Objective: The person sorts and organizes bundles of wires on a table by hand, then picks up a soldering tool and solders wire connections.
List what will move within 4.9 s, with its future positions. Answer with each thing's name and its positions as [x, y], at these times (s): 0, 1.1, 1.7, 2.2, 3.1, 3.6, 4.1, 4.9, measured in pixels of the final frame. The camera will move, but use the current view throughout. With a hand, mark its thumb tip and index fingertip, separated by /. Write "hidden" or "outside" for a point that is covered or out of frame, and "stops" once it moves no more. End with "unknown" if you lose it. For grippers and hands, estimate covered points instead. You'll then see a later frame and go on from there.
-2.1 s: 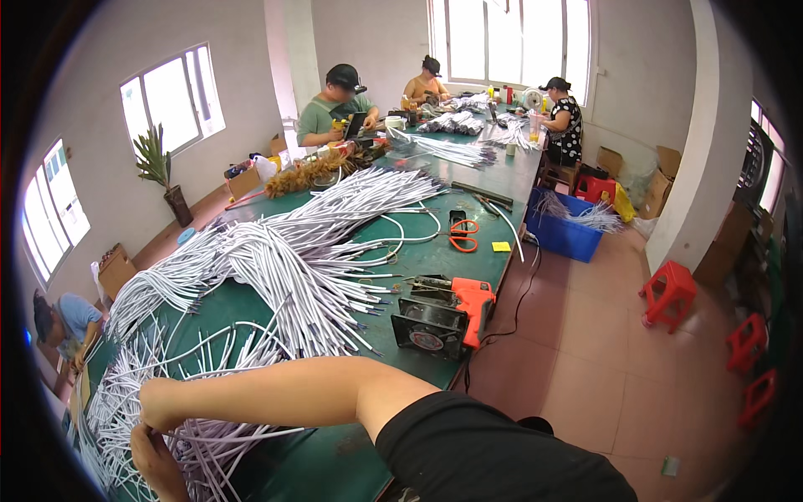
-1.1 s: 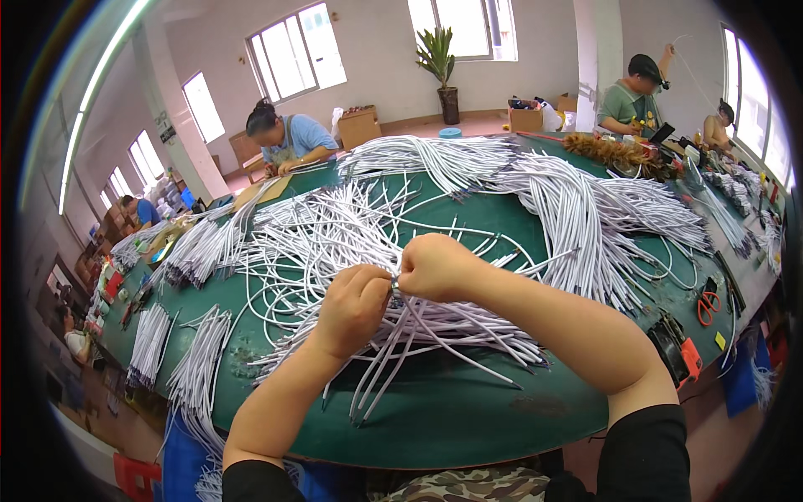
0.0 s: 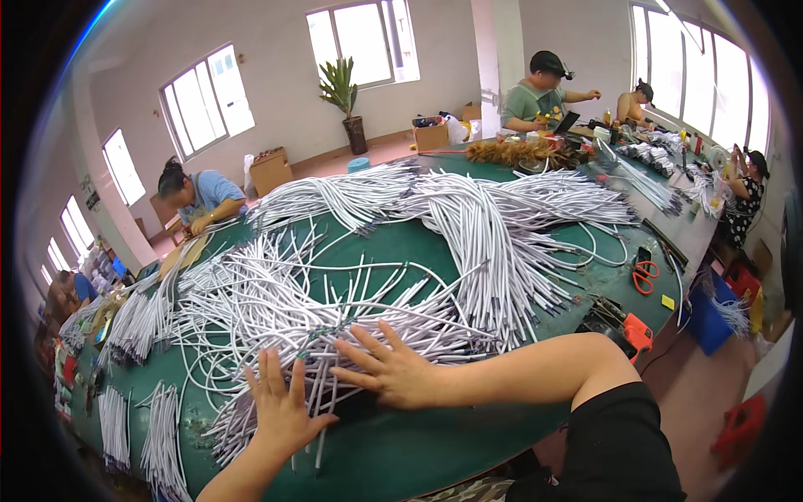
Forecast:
white wire bundle on a green connector strip: [316, 351] [340, 341] hidden hidden hidden hidden hidden hidden
white wire bundle on a green connector strip: hidden [516, 192] [483, 144] [269, 163] [282, 237] [342, 342] [335, 320] [315, 347]
left hand: [323, 417]/[298, 361] [290, 422]/[295, 414] [307, 343]/[306, 312] [253, 108]/[272, 113] [233, 268]/[252, 248] [310, 371]/[318, 340] [311, 350]/[325, 321] [322, 362]/[315, 337]
right hand: [376, 397]/[334, 367] [492, 170]/[501, 175] [448, 102]/[449, 103] [293, 170]/[278, 103] [376, 485]/[343, 481] [354, 326]/[366, 327] [340, 303]/[352, 295] [333, 329]/[343, 329]

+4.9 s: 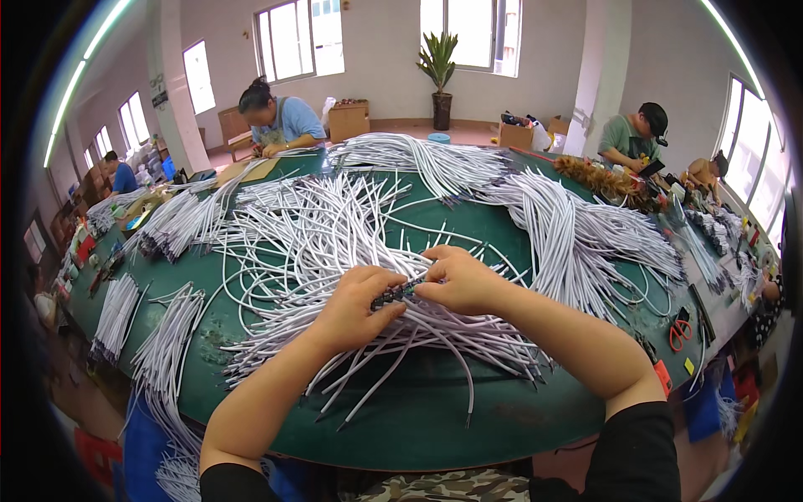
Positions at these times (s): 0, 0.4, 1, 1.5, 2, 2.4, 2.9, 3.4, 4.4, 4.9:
white wire bundle on a green connector strip: [399, 294] [411, 283] [405, 279] [408, 285] [399, 289] [381, 295] [383, 288] [384, 272] [364, 275] [355, 299]
left hand: [403, 310]/[405, 283] [394, 304]/[397, 283] [389, 286]/[388, 283] [391, 297]/[390, 280] [385, 322]/[389, 292] [364, 313]/[365, 296] [358, 302]/[360, 287] [347, 289]/[353, 279] [342, 278]/[345, 273] [280, 317]/[280, 303]
right hand: [425, 281]/[431, 285] [431, 277]/[434, 279] [410, 279]/[418, 275] [426, 259]/[434, 254] [402, 284]/[413, 282] [382, 292]/[394, 284] [385, 286]/[387, 274] [395, 248]/[405, 242] [371, 269]/[377, 259] [559, 168]/[564, 172]

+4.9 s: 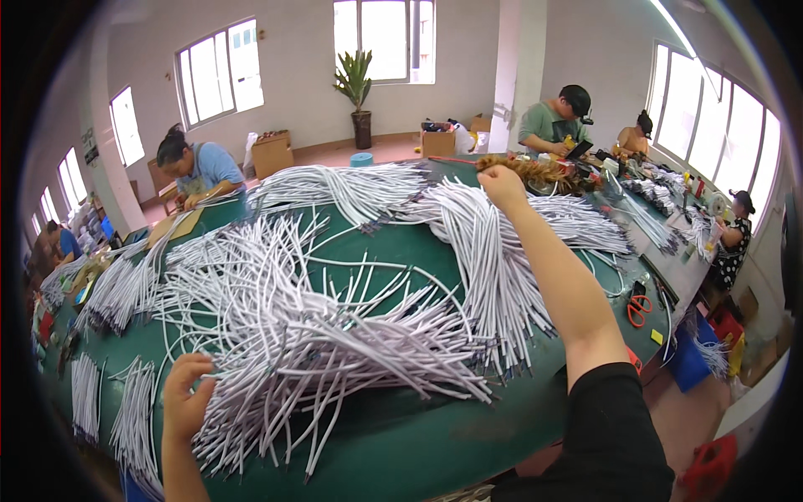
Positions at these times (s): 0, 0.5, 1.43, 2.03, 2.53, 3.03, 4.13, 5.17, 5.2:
white wire bundle on a green connector strip: hidden [511, 223] [350, 96] [176, 129] [168, 92] [308, 341] [303, 318] [300, 302] [301, 300]
left hand: [216, 389]/[213, 375] [205, 386]/[204, 375] [343, 28]/[371, 73] [154, 64]/[170, 53] [169, 79]/[183, 58] [289, 361]/[290, 328] [310, 322]/[301, 321] [296, 314]/[299, 303] [296, 316]/[300, 305]
right hand: [469, 177]/[476, 179] [499, 203]/[500, 196] [331, 12]/[334, 21] [333, 282]/[314, 257] [263, 342]/[254, 290] [353, 311]/[351, 297] [300, 283]/[293, 270] [321, 303]/[303, 287] [322, 303]/[304, 290]

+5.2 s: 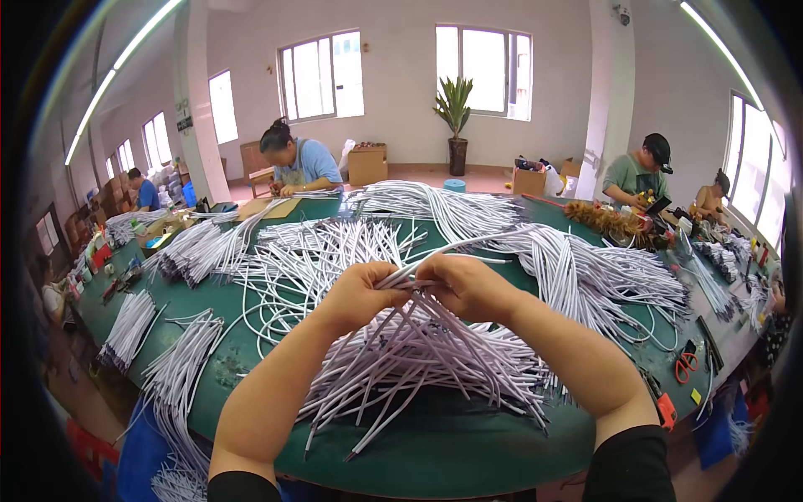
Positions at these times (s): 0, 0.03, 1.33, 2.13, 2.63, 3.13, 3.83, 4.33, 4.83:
white wire bundle on a green connector strip: [412, 289] [412, 287] [428, 304] [420, 296] [403, 277] [400, 272] [404, 277] [392, 270] [395, 274]
left hand: [405, 298]/[409, 290] [404, 300]/[409, 292] [421, 323]/[425, 273] [413, 297]/[419, 264] [396, 288]/[404, 247] [390, 274]/[386, 230] [405, 288]/[414, 253] [387, 280]/[394, 235] [392, 282]/[392, 242]
right hand: [431, 293]/[418, 276] [432, 293]/[418, 279] [445, 311]/[444, 290] [439, 294]/[431, 274] [425, 283]/[426, 266] [415, 280]/[415, 275] [411, 264]/[401, 268] [427, 270]/[431, 261] [402, 277]/[398, 263]

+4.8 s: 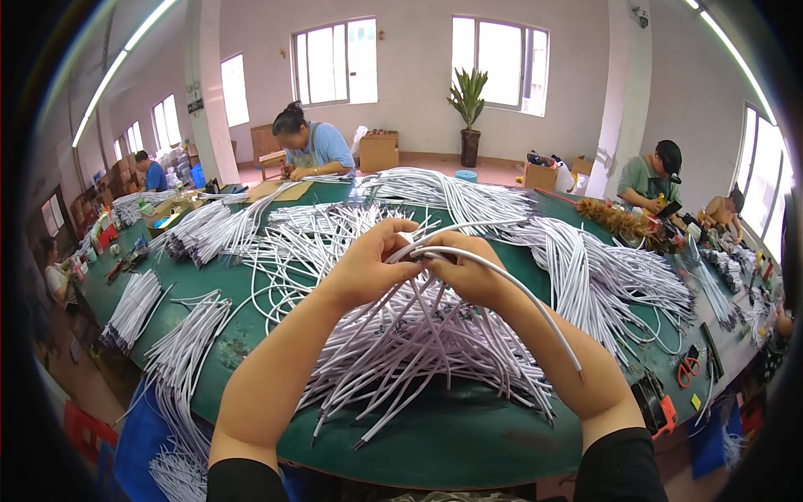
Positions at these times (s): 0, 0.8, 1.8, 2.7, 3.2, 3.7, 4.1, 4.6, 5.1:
white wire bundle on a green connector strip: [419, 261] [413, 259] [406, 257] [403, 262] [408, 263] [404, 257] [400, 257] [394, 258] [387, 323]
left hand: [416, 269]/[417, 228] [411, 267]/[418, 231] [411, 263]/[412, 232] [398, 271]/[400, 244] [395, 265]/[401, 239] [397, 262]/[399, 240] [390, 263]/[393, 242] [386, 246]/[389, 228] [416, 395]/[411, 316]
right hand: [427, 264]/[423, 250] [428, 270]/[425, 259] [416, 261]/[418, 255] [416, 263]/[422, 258] [424, 258]/[422, 261] [411, 255]/[417, 243] [406, 256]/[410, 250] [412, 246]/[411, 251] [461, 338]/[455, 283]

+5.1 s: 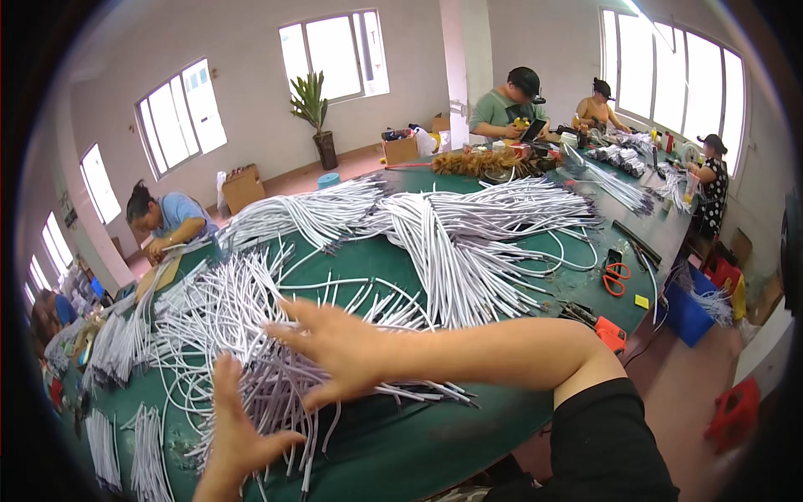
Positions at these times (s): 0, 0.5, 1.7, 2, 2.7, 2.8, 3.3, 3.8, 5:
white wire bundle on a green connector strip: hidden [398, 210] [392, 123] [300, 129] [136, 122] [108, 159] [281, 339] [287, 341] [304, 342]
left hand: [301, 441]/[248, 375] [268, 418]/[256, 370] [371, 178]/[357, 178] [320, 114]/[323, 111] [110, 107]/[117, 103] [108, 152]/[113, 144] [267, 369]/[272, 355] [258, 366]/[281, 338] [301, 369]/[305, 353]
right hand: [307, 376]/[271, 327] [371, 224]/[382, 207] [385, 72]/[380, 66] [352, 138]/[366, 80] [229, 196]/[222, 155] [247, 352]/[221, 332] [301, 306]/[290, 285] [316, 329]/[296, 328] [325, 346]/[322, 345]

